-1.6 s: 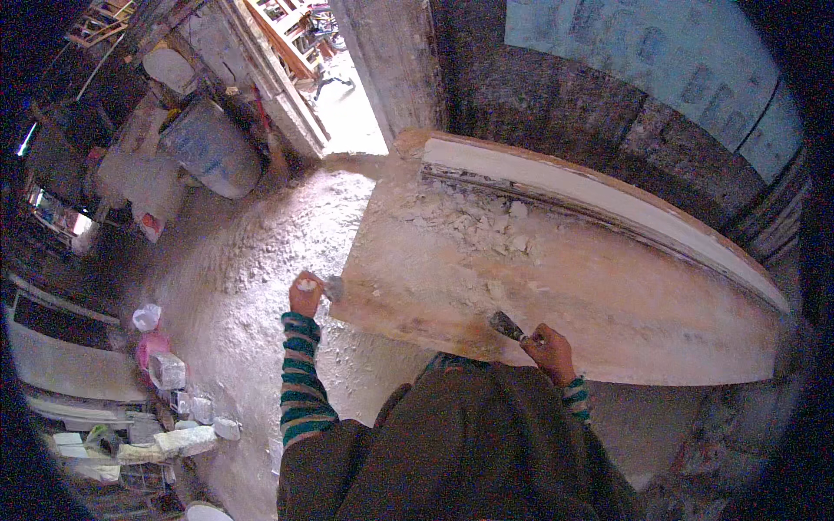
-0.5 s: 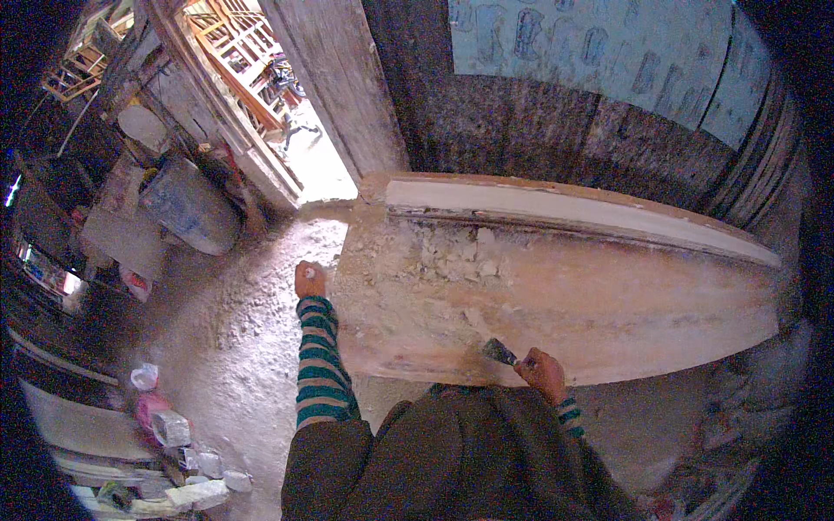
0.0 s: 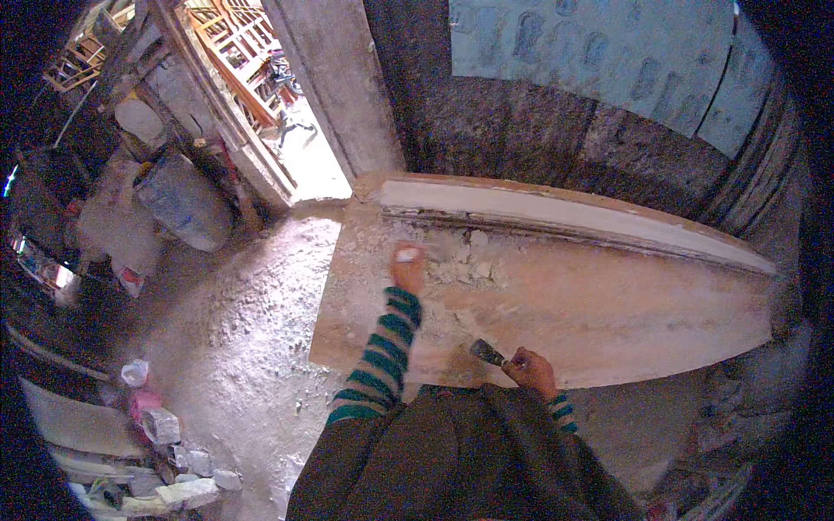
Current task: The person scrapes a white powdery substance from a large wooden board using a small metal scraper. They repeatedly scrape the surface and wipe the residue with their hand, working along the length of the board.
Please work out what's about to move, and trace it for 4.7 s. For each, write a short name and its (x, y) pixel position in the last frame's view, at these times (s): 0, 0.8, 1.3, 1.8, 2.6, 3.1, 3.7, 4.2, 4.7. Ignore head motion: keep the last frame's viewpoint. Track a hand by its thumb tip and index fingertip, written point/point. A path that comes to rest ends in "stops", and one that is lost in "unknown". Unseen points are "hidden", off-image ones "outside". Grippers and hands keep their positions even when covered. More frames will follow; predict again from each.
dark metal scraper: (493, 356) (502, 359) (484, 351) (489, 341) (488, 352) (482, 349) (480, 352) (435, 345) (472, 344)
plaster-coated scraper with white handle: (414, 254) (372, 239) (286, 302) (448, 278) (306, 294) (408, 294) (295, 320) (311, 322) (344, 340)
left hand: (417, 253)/(411, 250) (370, 239)/(366, 238) (276, 292)/(273, 292) (437, 275)/(434, 273) (304, 291)/(299, 291) (404, 293)/(399, 292) (290, 321)/(287, 321) (310, 319)/(307, 321) (333, 335)/(328, 335)
right hand: (503, 369)/(515, 364) (513, 371)/(526, 370) (498, 362)/(509, 359) (503, 353)/(515, 351) (501, 364)/(513, 364) (496, 362)/(509, 359) (495, 361)/(507, 360) (452, 354)/(462, 348) (486, 356)/(499, 353)

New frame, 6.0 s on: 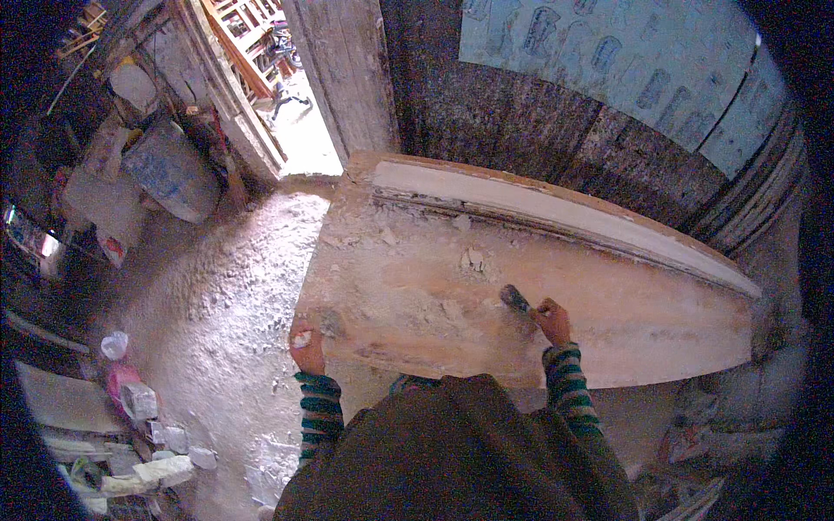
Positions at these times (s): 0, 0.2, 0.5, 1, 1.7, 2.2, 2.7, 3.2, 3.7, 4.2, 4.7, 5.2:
dark metal scraper: (519, 302) (463, 273) (424, 272) (481, 268) (491, 258) (373, 257) (391, 277) (401, 271) (383, 275) (341, 275) (448, 290) (467, 302)
plaster-coated scraper with white handle: (322, 327) (348, 342) (384, 348) (381, 354) (382, 352) (380, 354) (386, 356) (387, 349) (377, 360) (368, 369) (346, 298) (371, 274)
left hand: (314, 328)/(309, 330) (341, 344)/(336, 345) (380, 351)/(374, 349) (374, 357)/(368, 357) (376, 355)/(371, 355) (379, 359)/(373, 357) (384, 361)/(378, 360) (386, 353)/(379, 350) (378, 365)/(371, 364) (368, 374)/(363, 374) (341, 293)/(338, 296) (369, 274)/(362, 270)
right hand: (532, 312)/(541, 314) (475, 283)/(485, 280) (438, 277)/(452, 270) (487, 272)/(497, 266) (505, 264)/(516, 261) (386, 259)/(395, 247) (403, 280)/(413, 273) (413, 274)/(426, 265) (400, 277)/(413, 270) (352, 275)/(364, 263) (467, 297)/(483, 292) (486, 313)/(500, 311)

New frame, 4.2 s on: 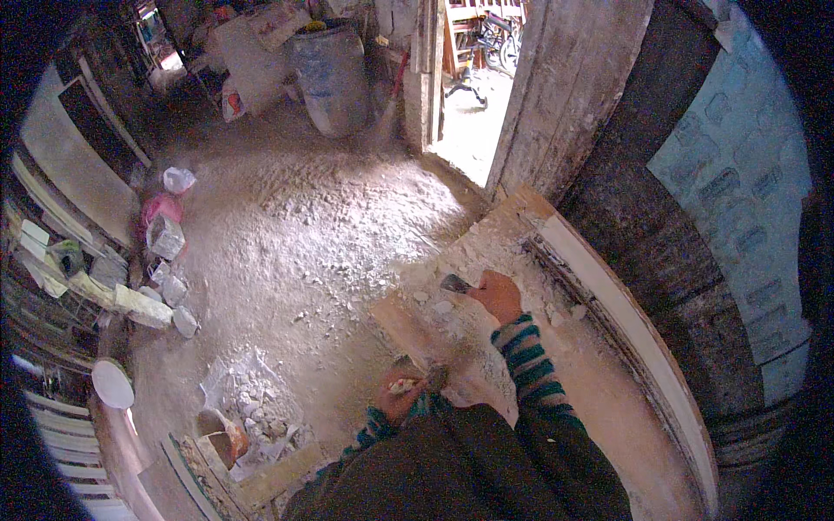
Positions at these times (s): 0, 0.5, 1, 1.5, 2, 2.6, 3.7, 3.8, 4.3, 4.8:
dark metal scraper: (459, 285) (533, 358) (540, 378) (546, 390) (532, 417) (540, 413) (532, 424) (521, 410) (548, 397) (551, 446)
plaster-coated scraper with white handle: (427, 380) (445, 306) (483, 302) (442, 259) (418, 261) (474, 394) (454, 387) (454, 389) (503, 403) (450, 326)
left hand: (424, 384)/(420, 381) (443, 298)/(438, 299) (482, 300)/(477, 293) (445, 254)/(442, 255) (419, 259)/(414, 257) (469, 396)/(466, 389) (449, 389)/(446, 384) (448, 391)/(446, 385) (501, 404)/(499, 398) (445, 325)/(444, 320)
right hand: (469, 292)/(485, 289) (543, 373)/(557, 378) (548, 396)/(558, 402) (551, 406)/(562, 412) (538, 431)/(545, 436) (549, 424)/(561, 427) (535, 434)/(545, 439) (524, 422)/(535, 426) (553, 411)/(565, 416) (552, 461)/(559, 469)

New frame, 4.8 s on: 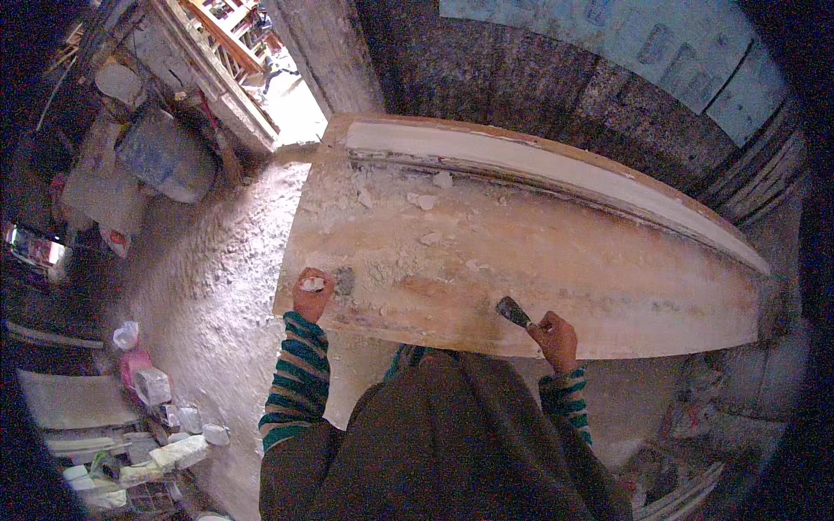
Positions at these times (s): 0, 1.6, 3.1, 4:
dark metal scraper: (517, 315) (509, 320) (524, 309) (462, 261)
plaster-coated scraper with white handle: (336, 281) (349, 302) (325, 269) (391, 331)
left hand: (333, 284)/(327, 281) (334, 305)/(330, 301) (324, 273)/(319, 273) (388, 336)/(381, 335)
right hand: (531, 328)/(545, 331) (524, 337)/(537, 342) (536, 322)/(547, 323) (478, 271)/(491, 269)

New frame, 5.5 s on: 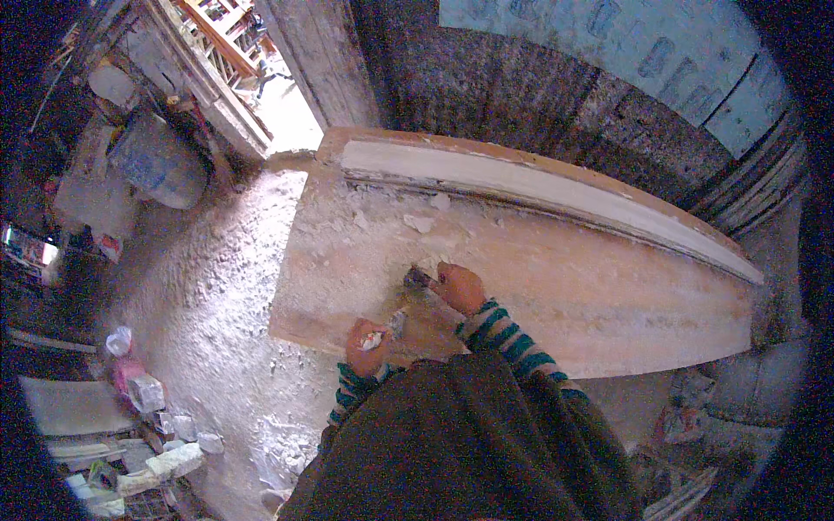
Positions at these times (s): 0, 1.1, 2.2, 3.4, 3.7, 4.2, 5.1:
dark metal scraper: (421, 279) (425, 255) (519, 283) (425, 246) (484, 257) (440, 244) (533, 246)
plaster-coated scraper with white handle: (391, 327) (427, 317) (485, 265) (370, 304) stops
left hand: (388, 334)/(383, 331) (422, 314)/(413, 312) (473, 258)/(470, 258) (369, 305)/(365, 310) (371, 309)/(368, 314) (367, 302)/(361, 307) (366, 305)/(360, 309)
right hand: (433, 285)/(451, 282) (436, 262)/(451, 260) (532, 298)/(544, 303) (437, 248)/(453, 242) (492, 259)/(508, 254) (448, 247)/(463, 240) (542, 253)/(555, 252)

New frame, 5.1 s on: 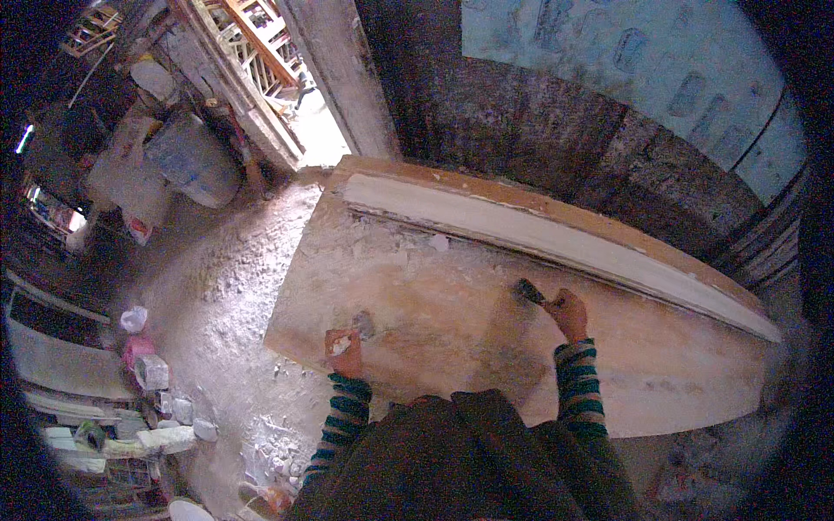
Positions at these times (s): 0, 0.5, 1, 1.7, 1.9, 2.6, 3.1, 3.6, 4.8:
dark metal scraper: (533, 294) (422, 275) (485, 291) (567, 337) (561, 356) (535, 279) (518, 286) (493, 272) (541, 321)
plaster-coated scraper with white handle: (357, 330) (357, 328) (358, 328) (524, 296) (519, 282) (343, 283) (403, 296) (411, 305) (379, 252)
left hand: (356, 333)/(349, 335) (353, 330)/(348, 332) (356, 331)/(348, 335) (522, 294)/(516, 290) (519, 277)/(516, 274) (337, 290)/(326, 289) (395, 303)/(383, 300) (402, 311)/(393, 310) (374, 250)/(370, 248)
right hand: (542, 303)/(556, 303) (434, 280)/(443, 273) (499, 299)/(512, 297) (572, 355)/(583, 362) (568, 374)/(578, 382) (543, 289)/(553, 292) (525, 297)/(538, 297) (505, 288)/(514, 283) (551, 342)/(560, 348)

